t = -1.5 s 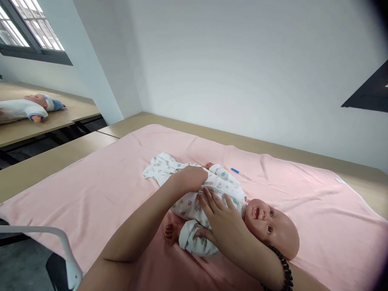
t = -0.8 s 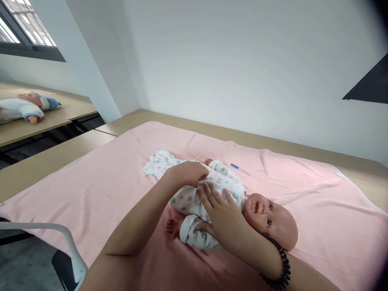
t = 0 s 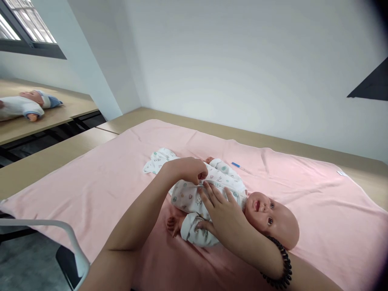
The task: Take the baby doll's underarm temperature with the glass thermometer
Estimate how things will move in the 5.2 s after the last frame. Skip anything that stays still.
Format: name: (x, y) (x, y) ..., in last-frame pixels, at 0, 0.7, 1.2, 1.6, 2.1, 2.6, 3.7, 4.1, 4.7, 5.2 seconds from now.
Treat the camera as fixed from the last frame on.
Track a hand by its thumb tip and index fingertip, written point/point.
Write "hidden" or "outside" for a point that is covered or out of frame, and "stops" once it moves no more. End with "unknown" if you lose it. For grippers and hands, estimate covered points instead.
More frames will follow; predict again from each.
left hand: (195, 181)/(196, 182) (197, 182)/(197, 181) (196, 181)/(196, 179) (196, 183)/(195, 182) (193, 178)/(194, 178) (212, 176)/(212, 172) (202, 194)/(213, 166) (198, 190)/(208, 166) (199, 191)/(209, 168) (174, 168)/(173, 157)
right hand: (198, 222)/(199, 189) (199, 222)/(203, 188) (197, 220)/(202, 188) (198, 219)/(201, 187) (198, 219)/(202, 183) (253, 203)/(243, 184) unknown

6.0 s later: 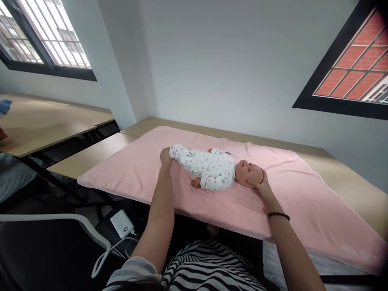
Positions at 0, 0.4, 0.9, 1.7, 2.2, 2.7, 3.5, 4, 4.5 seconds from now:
left hand: (168, 149)/(171, 149) (170, 150)/(171, 154) (174, 154)/(169, 153) (185, 151)/(186, 148) (192, 159)/(188, 163) (195, 158)/(191, 162) (193, 151)/(194, 151) (188, 157)/(187, 156) (194, 158)/(194, 158)

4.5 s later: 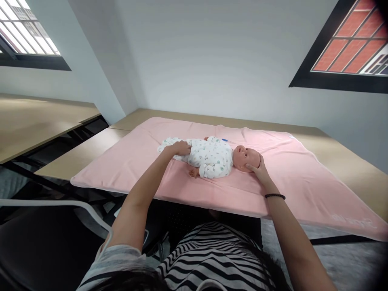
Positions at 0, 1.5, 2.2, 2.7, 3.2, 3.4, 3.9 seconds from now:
baby doll in white patterned onesie: (210, 154) (210, 154) (210, 154) (208, 154) (205, 160) stops
left hand: (190, 148)/(189, 147) (194, 144)/(187, 149) (213, 136)/(210, 133) (214, 140)/(210, 139) (216, 144)/(212, 142) (216, 143)/(213, 142) (213, 138)/(211, 139)
right hand: (246, 165)/(254, 152) (245, 165)/(253, 152) (253, 153)/(252, 148) (251, 138)/(249, 136) (252, 143)/(247, 144) (247, 136)/(243, 139) (235, 139)/(233, 136)

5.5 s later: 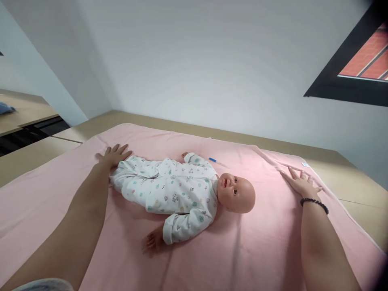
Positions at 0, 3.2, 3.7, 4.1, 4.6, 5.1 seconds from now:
glass thermometer with blue end: (219, 162) hidden (235, 164) (238, 167) (242, 171) (256, 150)
left hand: (130, 154)/(126, 147) (101, 164)/(99, 160) (101, 164)/(99, 160) (101, 164)/(99, 160) (102, 163)/(99, 160) (105, 155)/(103, 150)

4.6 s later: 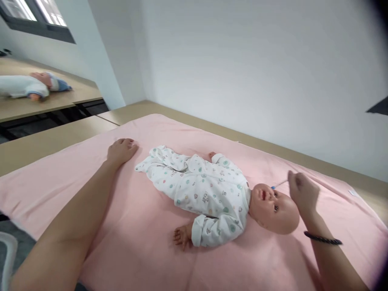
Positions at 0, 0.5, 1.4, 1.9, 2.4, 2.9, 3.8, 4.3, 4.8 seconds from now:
glass thermometer with blue end: (281, 184) (315, 163) (266, 137) (267, 131) (286, 140) (273, 134) (316, 134) outside hidden
left hand: (136, 146)/(133, 142) (142, 139)/(140, 133) (249, 126)/(239, 147) (245, 128)/(253, 121) (253, 122)/(230, 152) (245, 129)/(252, 124) (207, 87)/(230, 103) (213, 89)/(234, 104) (236, 89)/(242, 112)
right hand: (292, 174)/(299, 188) (351, 157)/(339, 172) (319, 137)/(300, 169) (308, 138)/(303, 136) (342, 141)/(311, 170) (312, 145)/(307, 145) outside outside unknown

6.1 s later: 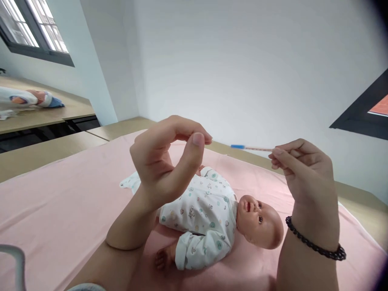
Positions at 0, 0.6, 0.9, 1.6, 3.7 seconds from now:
glass thermometer with blue end: (253, 149) (250, 148) (252, 145) (361, 147) hidden
right hand: (285, 150)/(290, 151) (281, 151)/(287, 153) (281, 152)/(285, 153) (301, 148)/(303, 153) unknown

